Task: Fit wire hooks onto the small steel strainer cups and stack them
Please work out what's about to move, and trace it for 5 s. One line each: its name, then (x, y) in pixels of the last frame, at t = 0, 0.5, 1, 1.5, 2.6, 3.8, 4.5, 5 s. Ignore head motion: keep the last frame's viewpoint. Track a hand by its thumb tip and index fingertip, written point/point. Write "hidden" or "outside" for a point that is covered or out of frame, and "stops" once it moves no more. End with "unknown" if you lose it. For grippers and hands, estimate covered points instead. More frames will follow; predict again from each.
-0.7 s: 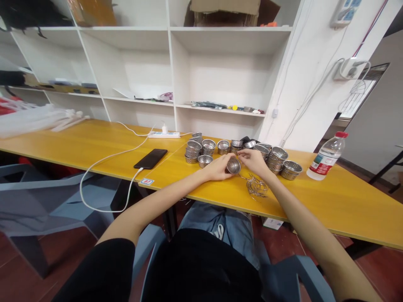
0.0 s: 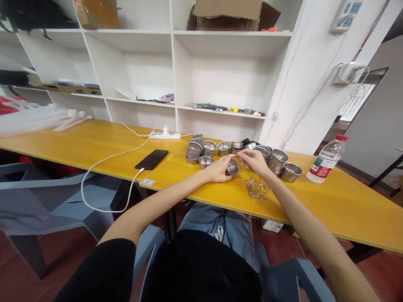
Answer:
thin wire hook: (241, 164) (240, 168) (240, 169) stops
left hand: (232, 177)/(237, 157) (232, 178)/(236, 157) (231, 178)/(236, 159) (232, 177)/(236, 161) (231, 176)/(232, 164) stops
right hand: (237, 154)/(238, 157) (236, 157)/(237, 161) (234, 158)/(236, 164) (233, 161)/(236, 167) (233, 165)/(235, 169) stops

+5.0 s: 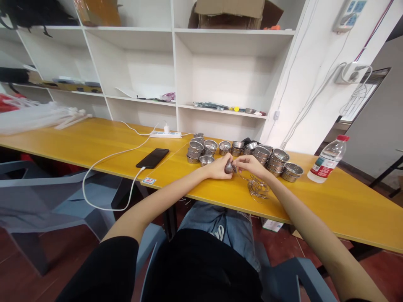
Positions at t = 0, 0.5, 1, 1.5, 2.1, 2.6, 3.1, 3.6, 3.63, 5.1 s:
small steel strainer cup: (229, 168) (230, 168) (230, 169) (230, 169) (229, 169) (229, 168) (231, 169) (230, 168) (230, 168) (224, 151)
left hand: (232, 176)/(232, 164) (232, 176)/(233, 162) (232, 177)/(237, 159) (232, 177)/(237, 158) (231, 177)/(237, 159) (231, 177)/(237, 159) (233, 177)/(239, 159) (232, 177)/(238, 160) (232, 177)/(238, 160) (228, 158)/(224, 154)
right hand: (234, 164)/(234, 167) (237, 161)/(236, 162) (235, 164)/(232, 166) (235, 163)/(232, 165) (234, 169)/(231, 171) (235, 169)/(232, 172) (239, 172)/(237, 173) (238, 172)/(238, 172) (238, 172)/(238, 171) (254, 153)/(248, 146)

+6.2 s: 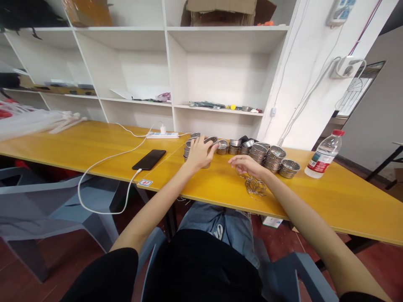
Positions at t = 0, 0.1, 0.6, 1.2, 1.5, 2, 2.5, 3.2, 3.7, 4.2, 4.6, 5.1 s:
left hand: (215, 146)/(212, 148) (214, 149)/(211, 150) (209, 159)/(205, 156) (209, 161)/(204, 158) (209, 161)/(205, 159) (208, 161)/(205, 158) (206, 161)/(207, 159) (213, 165)/(211, 146) (210, 159)/(206, 146) (227, 160)/(229, 151) (224, 155)/(227, 150) (225, 152)/(225, 150)
right hand: (231, 164)/(228, 163) (231, 165)/(228, 164) (237, 157)/(234, 159) (229, 165)/(228, 170) (229, 167)/(228, 171) (229, 170)/(227, 173) (229, 170)/(227, 173) (228, 171)/(226, 173) (228, 171)/(227, 174) (239, 155)/(236, 157) (240, 158)/(239, 160) (244, 179)/(248, 176)

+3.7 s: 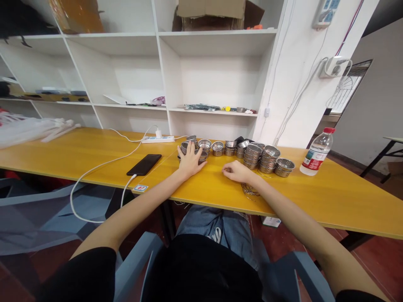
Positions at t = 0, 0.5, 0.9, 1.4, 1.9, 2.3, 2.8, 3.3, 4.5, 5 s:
small steel strainer cup: (218, 147) (218, 147) (218, 146) (219, 146) (226, 152) (230, 167) (228, 166) stops
left hand: (206, 161)/(202, 148) (223, 161)/(225, 151) (221, 156)/(223, 151) (221, 153)/(221, 151) (230, 157)/(224, 156) (233, 173)/(228, 169) (232, 172)/(227, 167) stops
right hand: (225, 172)/(223, 175) (234, 155)/(232, 157) (236, 159)/(235, 161) (240, 180)/(244, 176) (241, 179)/(241, 178) (241, 170)/(239, 168) (238, 164)/(237, 166) (238, 165)/(238, 166) (243, 176)/(248, 176) (246, 175)/(249, 177)

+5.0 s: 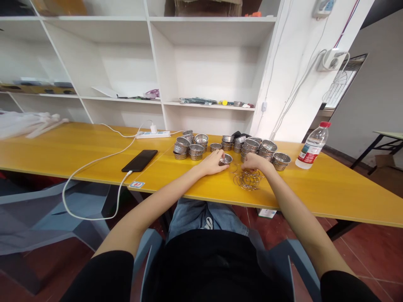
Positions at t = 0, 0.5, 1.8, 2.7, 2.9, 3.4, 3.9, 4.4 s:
thin wire hook: (241, 170) (240, 170) (236, 162) (233, 162) (233, 162) (233, 162) (235, 164) (236, 165)
left hand: (228, 166)/(224, 160) (228, 166)/(224, 160) (227, 167)/(227, 155) stops
right hand: (244, 170)/(247, 172) (243, 171)/(246, 171) (239, 160)/(240, 157) (225, 154)/(230, 157) (225, 155)/(230, 158) (226, 154)/(228, 156) stops

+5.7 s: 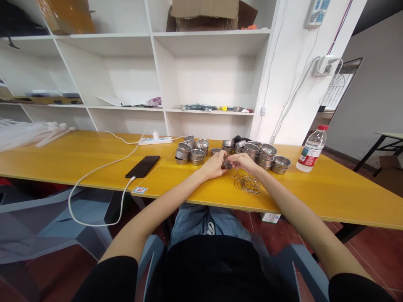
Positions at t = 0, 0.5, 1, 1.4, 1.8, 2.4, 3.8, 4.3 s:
right hand: (227, 160)/(227, 161) (227, 158)/(228, 161) (227, 158)/(227, 161) (226, 158)/(228, 163) (227, 157)/(235, 162) stops

